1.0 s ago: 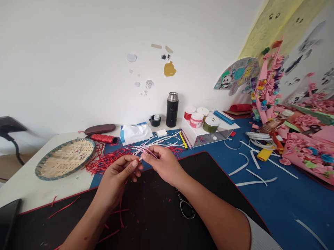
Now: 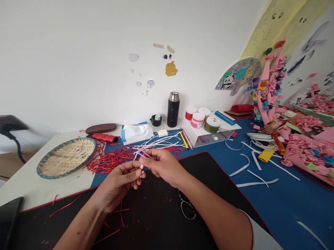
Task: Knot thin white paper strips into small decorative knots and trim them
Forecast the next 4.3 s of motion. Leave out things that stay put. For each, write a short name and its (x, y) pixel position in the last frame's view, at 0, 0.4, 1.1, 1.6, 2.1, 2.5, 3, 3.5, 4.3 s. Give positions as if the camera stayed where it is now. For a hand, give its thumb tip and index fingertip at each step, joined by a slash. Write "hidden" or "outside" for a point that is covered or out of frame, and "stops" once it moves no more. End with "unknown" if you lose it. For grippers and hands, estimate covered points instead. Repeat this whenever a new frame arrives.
knotted white paper strip: (142, 168) (136, 159) stops
pink tweezers: (148, 156) (152, 151) (140, 158) stops
left hand: (144, 170)/(144, 167) (139, 160)/(138, 161) (135, 157)/(135, 157) (137, 158)/(136, 158) (137, 158)/(136, 159) (138, 158)/(136, 159) (137, 158)/(135, 157) (137, 157)/(135, 156) (135, 156)/(132, 154)
right hand: (137, 159)/(141, 161) (143, 150)/(143, 154) (141, 160)/(139, 166) (141, 159)/(140, 166) (142, 160)/(141, 166) (143, 161)/(145, 165) (142, 162)/(145, 170) (140, 162)/(142, 174) (137, 161)/(133, 170)

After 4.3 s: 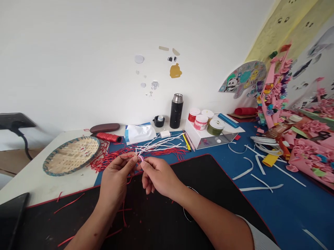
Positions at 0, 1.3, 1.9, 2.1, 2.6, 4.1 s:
pink tweezers: (142, 159) (152, 155) (151, 156) (152, 155) (150, 157) (146, 158)
right hand: (140, 161)/(136, 170) (143, 155)/(146, 161) (142, 156)/(145, 161) (143, 155)/(146, 161) (142, 157)/(141, 163) (146, 159)/(142, 161)

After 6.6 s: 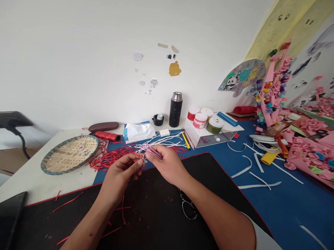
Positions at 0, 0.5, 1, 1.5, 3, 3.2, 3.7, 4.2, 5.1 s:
knotted white paper strip: (144, 159) (144, 160) (142, 160) (140, 160) (141, 161) (141, 162) (144, 163) (144, 163) (135, 155)
pink tweezers: (154, 152) (154, 153) (151, 152) (149, 153) (148, 154) (149, 155) (149, 152) (149, 153) (147, 155)
left hand: (145, 160)/(144, 160) (147, 159)/(144, 168) (145, 160)/(143, 167) (143, 160)/(140, 168) (143, 160)/(139, 170) (143, 160)/(139, 170) (144, 163)/(142, 171) (145, 162)/(142, 171) (135, 155)/(135, 161)
right hand: (146, 152)/(144, 154) (146, 154)/(145, 155) (142, 154)/(147, 158) (140, 158)/(147, 161) (140, 158)/(147, 161) (138, 159)/(148, 161) (140, 155)/(149, 160) (139, 155)/(147, 160) (144, 154)/(142, 163)

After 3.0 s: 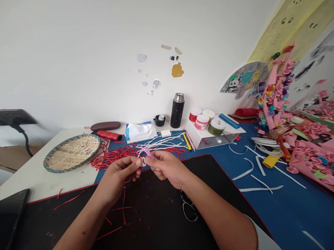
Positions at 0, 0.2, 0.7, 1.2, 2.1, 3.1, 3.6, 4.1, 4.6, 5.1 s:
knotted white paper strip: (142, 161) (143, 162) (145, 163) (145, 163) (137, 154) (139, 156) (139, 157) stops
pink tweezers: (150, 154) (151, 155) (151, 152) (151, 154) (148, 155) (147, 157) stops
left hand: (145, 161)/(141, 170) (144, 160)/(141, 170) (146, 163)/(143, 171) (147, 162)/(143, 171) (137, 155)/(136, 161) (138, 155)/(136, 163) (138, 155)/(136, 163) (140, 155)/(138, 164) (141, 158)/(138, 166) (142, 157)/(140, 164)
right hand: (142, 158)/(148, 161) (140, 159)/(149, 161) (142, 155)/(151, 160) (141, 156)/(149, 160) (146, 154)/(143, 163) (145, 158)/(142, 165) (144, 159)/(142, 167) stops

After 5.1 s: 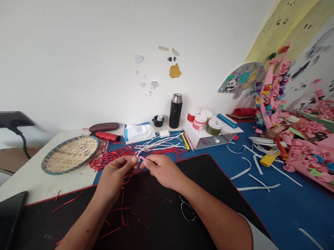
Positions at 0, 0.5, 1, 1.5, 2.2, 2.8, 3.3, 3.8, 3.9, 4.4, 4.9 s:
knotted white paper strip: (138, 160) (137, 157) (138, 157) (137, 158) (138, 160) (138, 160) (139, 159) (140, 160) (140, 161) (141, 164) (146, 167)
pink tweezers: (144, 159) (144, 157) (144, 158) (143, 159) (144, 160) (143, 162) (145, 160) (153, 155) stops
left hand: (140, 158)/(138, 165) (138, 157)/(138, 162) (138, 157)/(138, 163) (139, 157)/(138, 165) (141, 159)/(139, 167) (141, 159)/(139, 168) (141, 158)/(140, 165) (141, 159)/(139, 168) (142, 159)/(139, 168) (143, 162)/(140, 170) (149, 165)/(145, 173)
right hand: (144, 161)/(140, 169) (143, 159)/(139, 166) (143, 160)/(140, 167) (143, 161)/(141, 168) (144, 162)/(140, 171) (143, 164)/(140, 173) (143, 163)/(143, 171) (144, 158)/(144, 156) (144, 160)/(143, 157) (142, 162)/(141, 160) (143, 158)/(142, 157)

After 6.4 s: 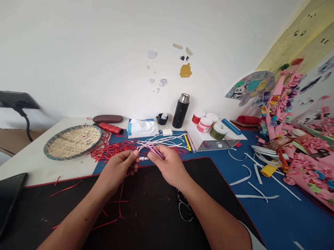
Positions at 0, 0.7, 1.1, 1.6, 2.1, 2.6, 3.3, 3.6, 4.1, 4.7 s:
pink tweezers: (157, 151) (154, 154) (153, 154) (155, 152) (153, 151) (151, 156) (154, 152) stops
left hand: (143, 149)/(139, 164) (140, 149)/(138, 156) (137, 148)/(136, 154) (135, 146)/(135, 154) (138, 148)/(137, 156) (141, 148)/(139, 159) (148, 156)/(145, 157) (145, 153)/(143, 156) (145, 154)/(144, 152) (143, 153)/(142, 155)
right hand: (148, 153)/(150, 157) (146, 155)/(145, 158) (144, 156)/(145, 160) (146, 152)/(150, 159) (144, 152)/(145, 157) (142, 157)/(142, 161) (145, 152)/(147, 159) (145, 154)/(144, 159) (144, 155)/(150, 164) (146, 155)/(152, 164)

